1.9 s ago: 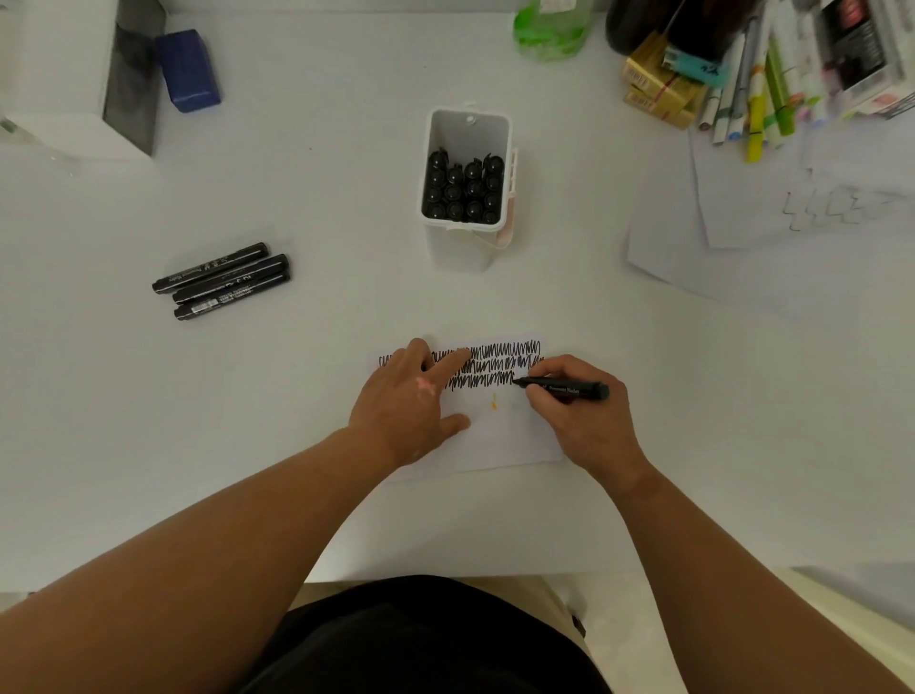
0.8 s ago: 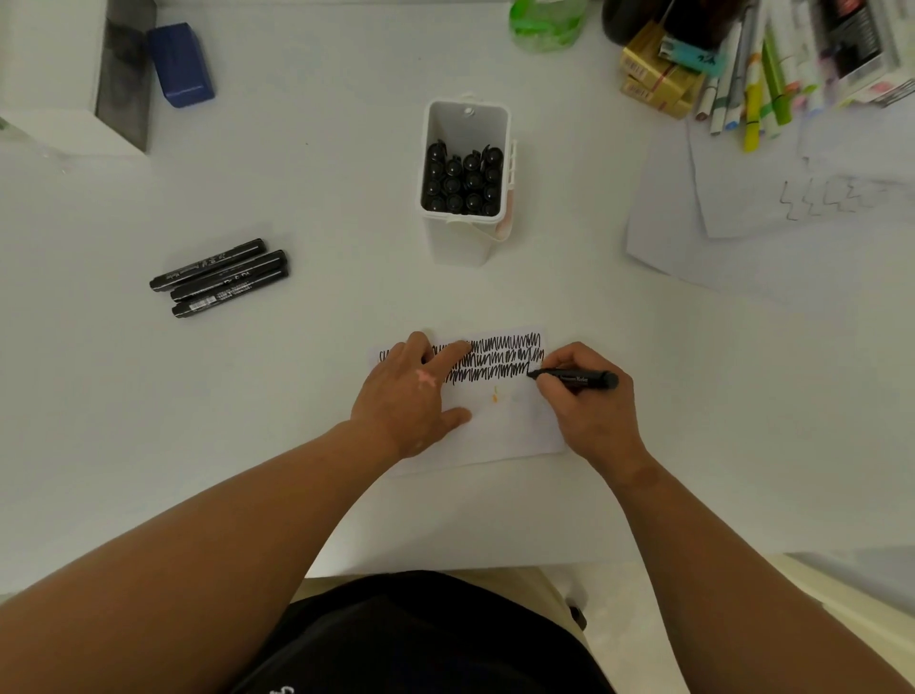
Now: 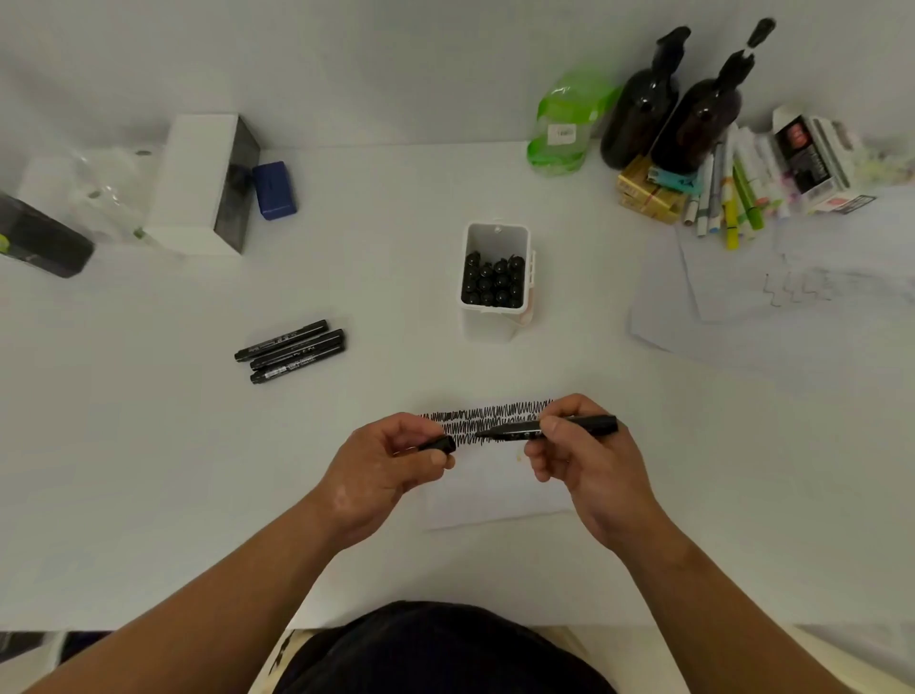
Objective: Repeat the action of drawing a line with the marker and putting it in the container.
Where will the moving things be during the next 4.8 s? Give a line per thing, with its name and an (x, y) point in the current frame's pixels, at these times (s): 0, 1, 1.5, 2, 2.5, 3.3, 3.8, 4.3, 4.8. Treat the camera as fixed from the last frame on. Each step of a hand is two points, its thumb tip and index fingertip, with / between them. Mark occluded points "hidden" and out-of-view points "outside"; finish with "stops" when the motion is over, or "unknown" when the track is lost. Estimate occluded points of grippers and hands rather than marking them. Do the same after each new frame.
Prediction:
black marker: (550, 428) (484, 458) (480, 459) (438, 419) (478, 337) (511, 236) (515, 250) stops
black marker: (297, 363) (297, 363) (297, 363) (297, 363) (297, 363) (297, 363) (297, 363) (308, 366) (412, 438)
left hand: (442, 467)/(441, 437) (435, 403)/(443, 439) (455, 432)/(436, 440) (457, 412)/(460, 400) (421, 406)/(419, 397) (354, 397)/(359, 393) (336, 395)/(339, 393) (290, 377)/(289, 373) (416, 462)/(414, 453)
right hand: (542, 423)/(541, 426) (476, 471)/(474, 444) (463, 471)/(464, 449) (471, 429)/(475, 410) (497, 322)/(491, 304) (512, 226)/(510, 215) (509, 221)/(512, 222) (476, 413)/(475, 411) (420, 493)/(434, 469)

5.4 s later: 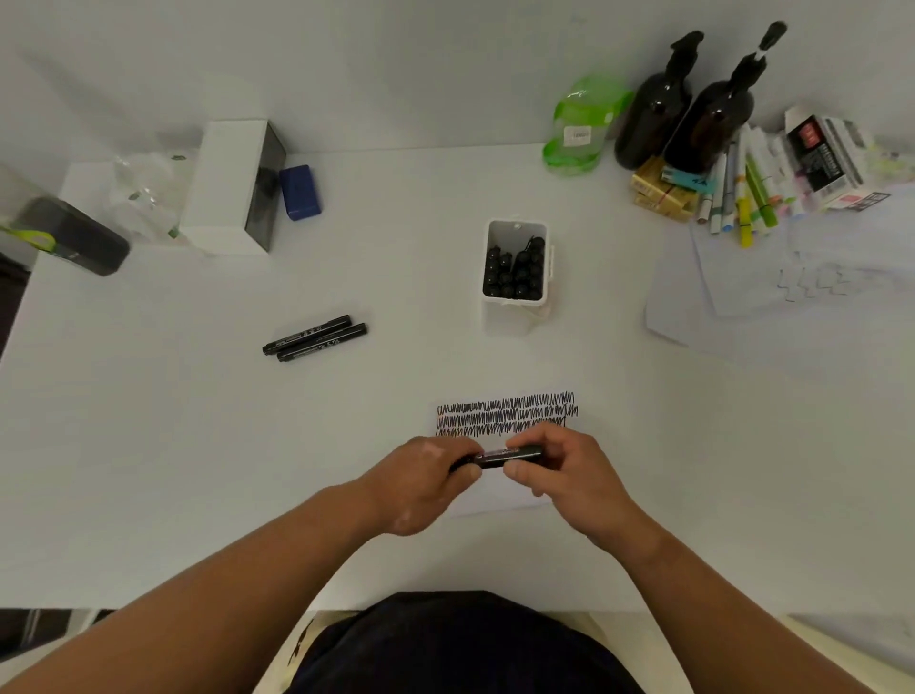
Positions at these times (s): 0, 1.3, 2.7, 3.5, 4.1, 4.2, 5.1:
black marker: (495, 458) (579, 437) (610, 439) (463, 472) (424, 465) (420, 462) (412, 394)
left hand: (479, 465)/(478, 470) (460, 471)/(449, 402) (463, 475)/(452, 401) (376, 491)/(391, 468) (380, 441)/(390, 449) (392, 428)/(385, 452) (418, 405)/(425, 389)
right hand: (501, 468)/(505, 447) (545, 431)/(550, 427) (576, 429)/(584, 428) (459, 466)/(455, 470) (424, 475)/(419, 456) (419, 470)/(415, 459) (416, 426)/(428, 424)

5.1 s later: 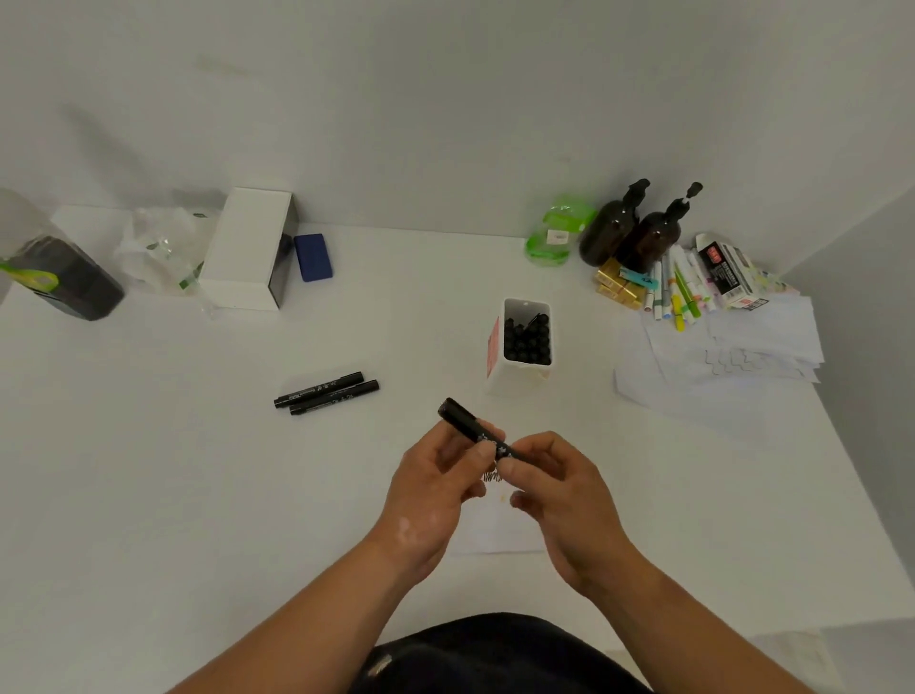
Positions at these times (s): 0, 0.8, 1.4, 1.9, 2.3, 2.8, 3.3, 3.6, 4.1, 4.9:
black marker: (483, 436) (566, 284) (529, 317) hidden hidden hidden hidden hidden hidden hidden
black marker: (335, 398) (335, 398) (335, 398) (343, 395) (343, 422) (437, 485) (448, 521) (468, 522) (509, 500) (467, 494)
left hand: (491, 446)/(499, 431) (446, 442)/(450, 438) (422, 451)/(426, 450) (348, 415)/(346, 404) (342, 425)/(336, 423) (444, 504)/(448, 488) (429, 528)/(432, 532) (452, 533)/(470, 522) (415, 512)/(403, 462) (443, 503)/(433, 455)
right hand: (492, 463)/(501, 461) (576, 263)/(573, 259) (527, 311)/(522, 304) (538, 309)/(536, 301) (530, 456)/(527, 454) (451, 516)/(447, 491) (460, 528)/(457, 512) (434, 522)/(446, 533) (488, 491)/(485, 488) (441, 492)/(443, 482)

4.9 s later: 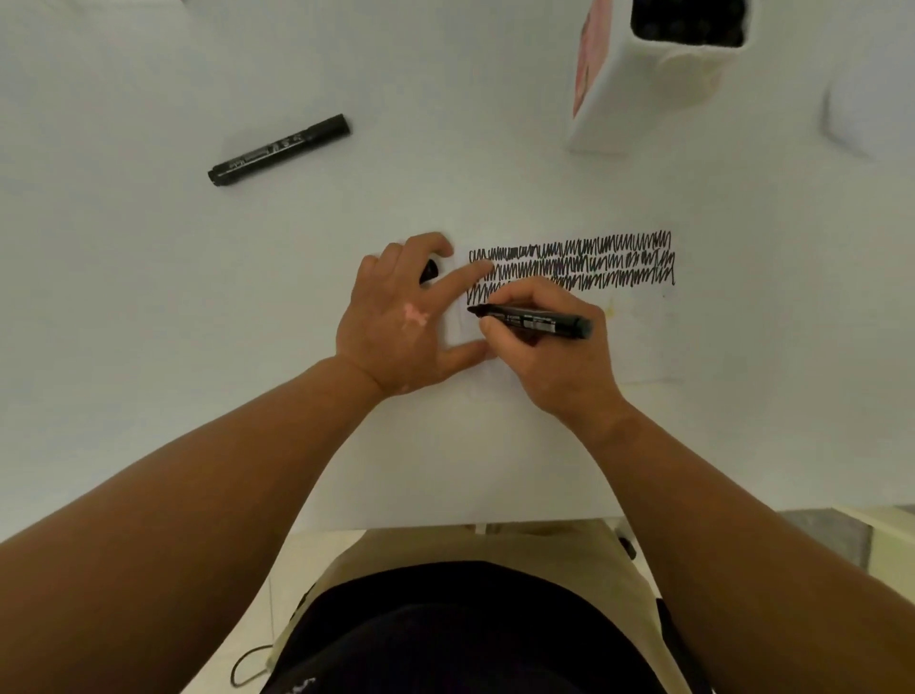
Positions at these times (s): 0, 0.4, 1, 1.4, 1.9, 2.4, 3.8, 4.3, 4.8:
black marker: (532, 319) (532, 315) (541, 321) (572, 301) (621, 335) (609, 448) (766, 102) outside outside
left hand: (494, 334)/(477, 262) (493, 334)/(476, 261) (496, 338)/(478, 261) (490, 351)/(472, 248) (410, 392)/(394, 345) (465, 449)/(484, 411) (734, 168)/(736, 143) (592, 216)/(581, 211) (468, 267)/(471, 267)
right hand: (490, 318)/(493, 304) (493, 317)/(495, 304) (500, 319)/(503, 311) (524, 301)/(532, 292) (595, 317)/(568, 307) (587, 400)/(572, 403) (693, 208)/(712, 221) outside outside

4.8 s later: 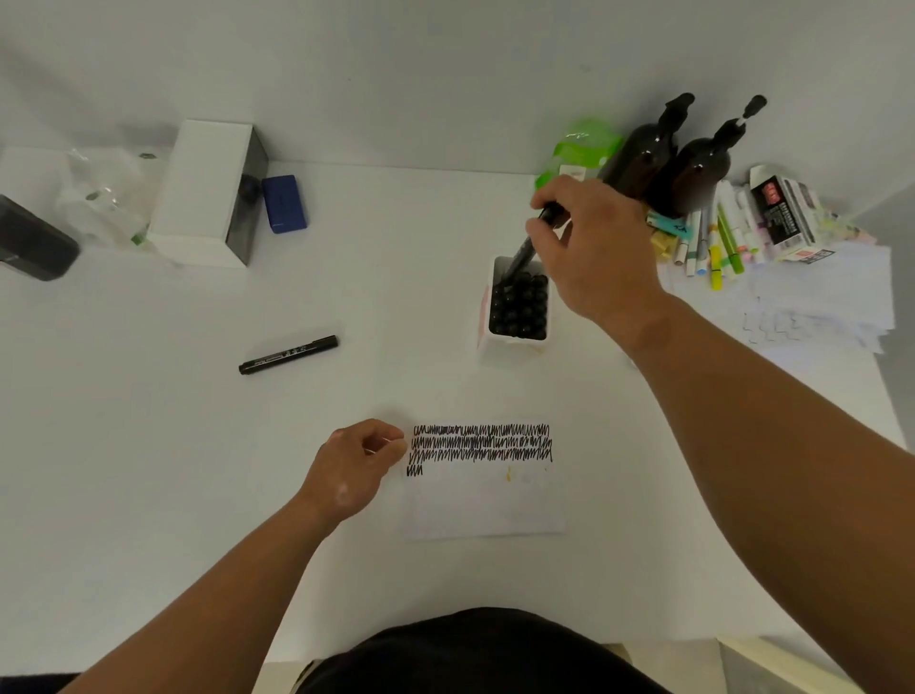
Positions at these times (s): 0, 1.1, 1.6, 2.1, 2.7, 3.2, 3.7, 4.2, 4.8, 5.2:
black marker: (289, 355) (290, 356) (330, 396) (416, 473) (440, 525) (452, 521) (489, 472) (460, 475) (467, 472) (470, 475)
left hand: (402, 441)/(404, 441) (287, 374)/(284, 352) (330, 403)/(327, 399) (412, 489)/(416, 466) (428, 532)/(421, 544) (438, 527)/(430, 536) (407, 494)/(396, 444) (416, 498)/(409, 440) stops
right hand: (533, 213)/(536, 201) (514, 259)/(520, 272) (496, 391)/(496, 391) (429, 505)/(425, 497) (437, 529)/(441, 518) (427, 519)/(439, 524) (468, 464)/(459, 458) (434, 477)/(434, 466) (441, 474)/(440, 465) (443, 481)/(442, 474)

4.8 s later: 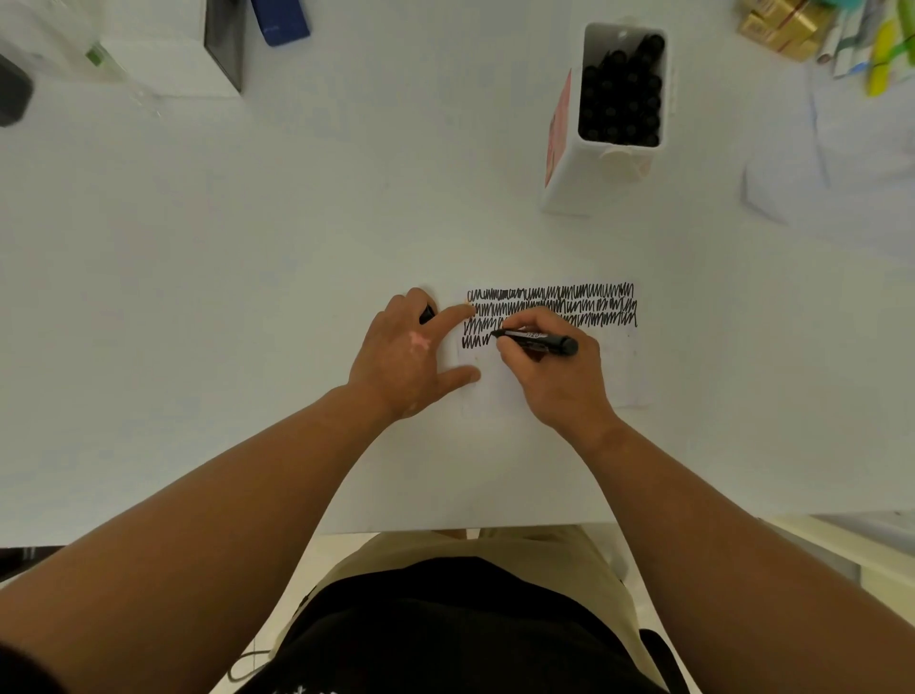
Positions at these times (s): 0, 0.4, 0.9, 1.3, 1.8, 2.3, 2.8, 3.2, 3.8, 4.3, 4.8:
black marker: (536, 341) (540, 343) (583, 331) (567, 371) (537, 381) (554, 403) (598, 357) (572, 283) (559, 222) outside outside
left hand: (475, 372)/(462, 307) (475, 372)/(463, 306) (385, 362)/(390, 307) (424, 393)/(437, 360) (471, 401)/(489, 363) (549, 360)/(506, 390) (582, 287)/(528, 338) (524, 302)/(518, 248) (571, 263)/(564, 221) (444, 265)/(442, 257) (434, 283)/(436, 275)
right hand: (505, 342)/(505, 332) (508, 351)/(507, 342) (545, 336)/(549, 330) (564, 357)/(565, 365) (542, 384)/(539, 370) (536, 396)/(558, 399) (580, 350)/(613, 355) (567, 296)/(606, 309) (572, 194)/(578, 176) outside outside

